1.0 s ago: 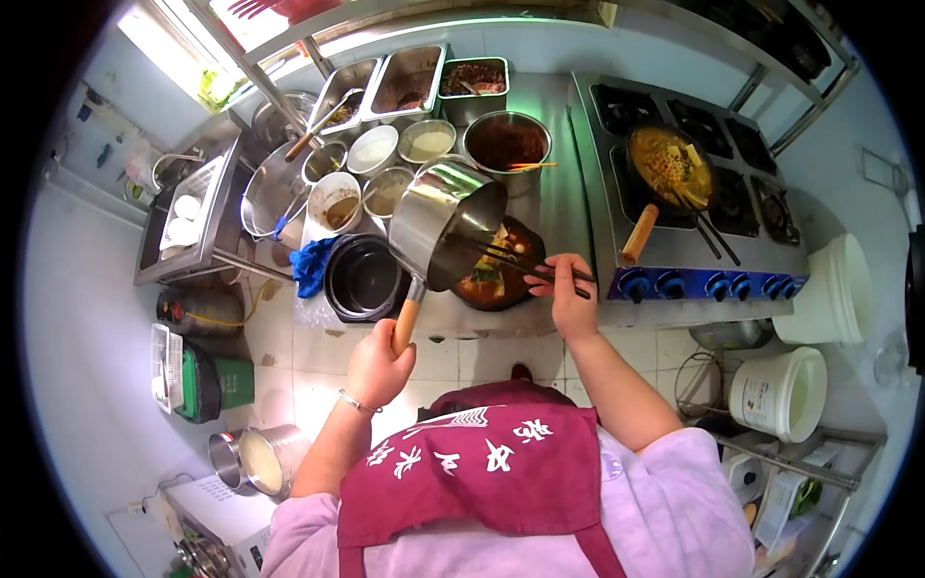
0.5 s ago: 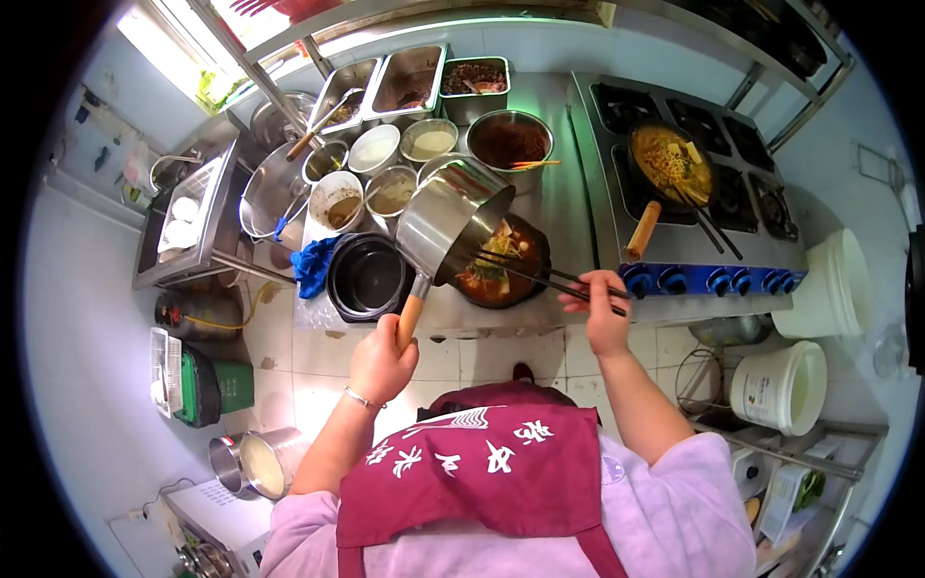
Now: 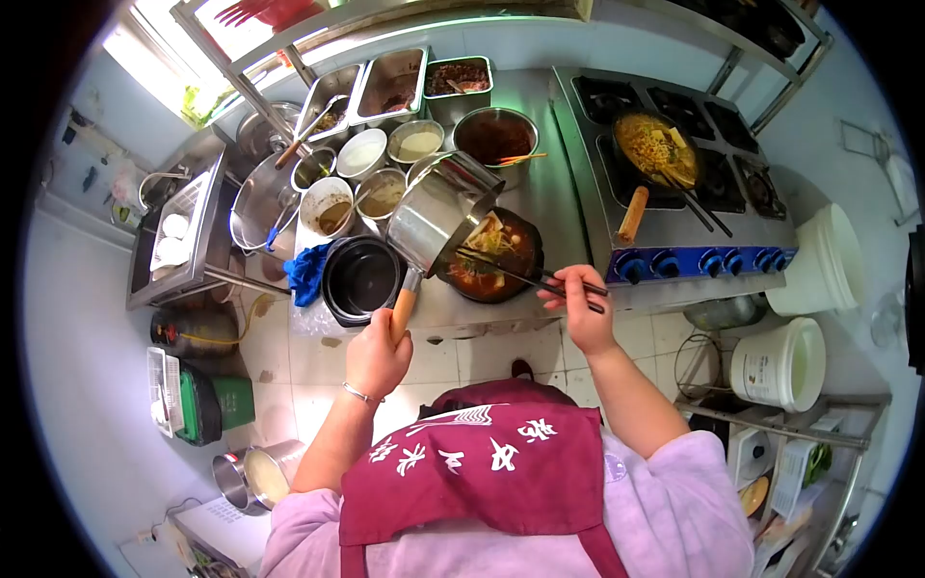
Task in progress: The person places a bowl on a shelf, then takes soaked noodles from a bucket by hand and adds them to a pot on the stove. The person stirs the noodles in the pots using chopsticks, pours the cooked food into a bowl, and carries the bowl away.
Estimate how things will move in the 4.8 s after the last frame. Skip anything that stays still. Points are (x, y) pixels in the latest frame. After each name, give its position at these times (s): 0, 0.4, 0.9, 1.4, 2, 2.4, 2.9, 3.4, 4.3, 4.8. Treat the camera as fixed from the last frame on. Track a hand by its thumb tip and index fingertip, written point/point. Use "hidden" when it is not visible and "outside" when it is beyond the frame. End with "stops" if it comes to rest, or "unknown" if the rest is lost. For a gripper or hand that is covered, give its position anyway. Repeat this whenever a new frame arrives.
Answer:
steel saucepan with wooden handle: (442, 211) (412, 209) (375, 234) (430, 286) (706, 184) (793, 182) (736, 170) (730, 163) stops
pair of long black chopsticks: (532, 279) (551, 285) (570, 272) (602, 350) (825, 428) (847, 366) (825, 260) (775, 189) (746, 178) (746, 178)
left hand: (405, 334)/(391, 317) (388, 336)/(375, 322) (355, 362)/(354, 355) (318, 418)/(333, 409) (695, 380)/(683, 365) (817, 265)/(811, 270) (769, 226)/(764, 229) (764, 217)/(761, 224) (661, 306)/(656, 309) (587, 323)/(590, 324)
right hand: (576, 275)/(564, 277) (575, 277)/(567, 282) (609, 264)/(593, 269) (720, 299)/(701, 320) (861, 330)/(860, 358) (877, 317)/(877, 322) (849, 288)/(841, 282) (797, 193)/(790, 192) (742, 276)/(740, 268) (676, 284)/(679, 273)

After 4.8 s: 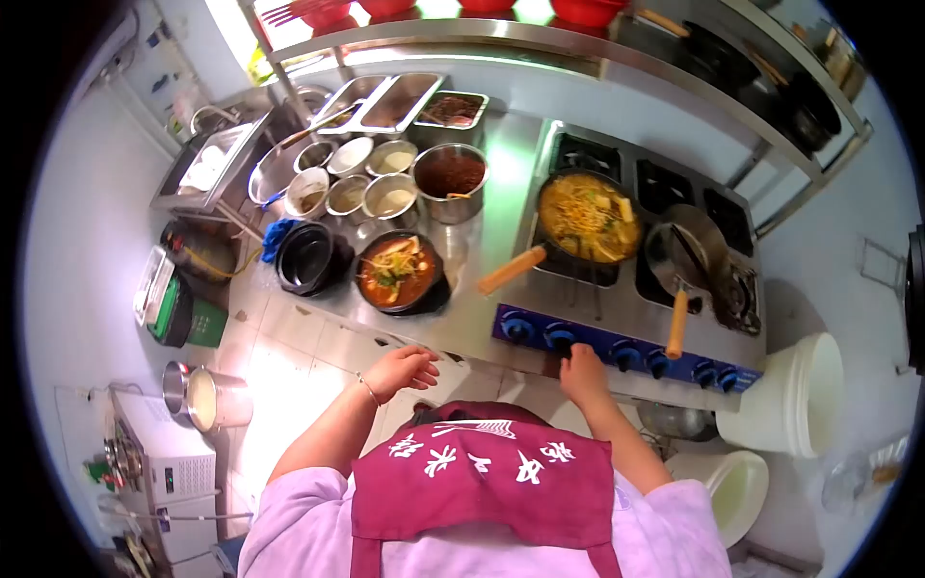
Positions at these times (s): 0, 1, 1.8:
black bowl of red soup: (397, 272) (397, 271) (375, 298)
left hand: (426, 356)/(436, 360) (367, 267)/(371, 269) (348, 309)/(349, 309)
right hand: (562, 361)/(572, 351) (438, 291)/(441, 294) (425, 304)/(422, 303)

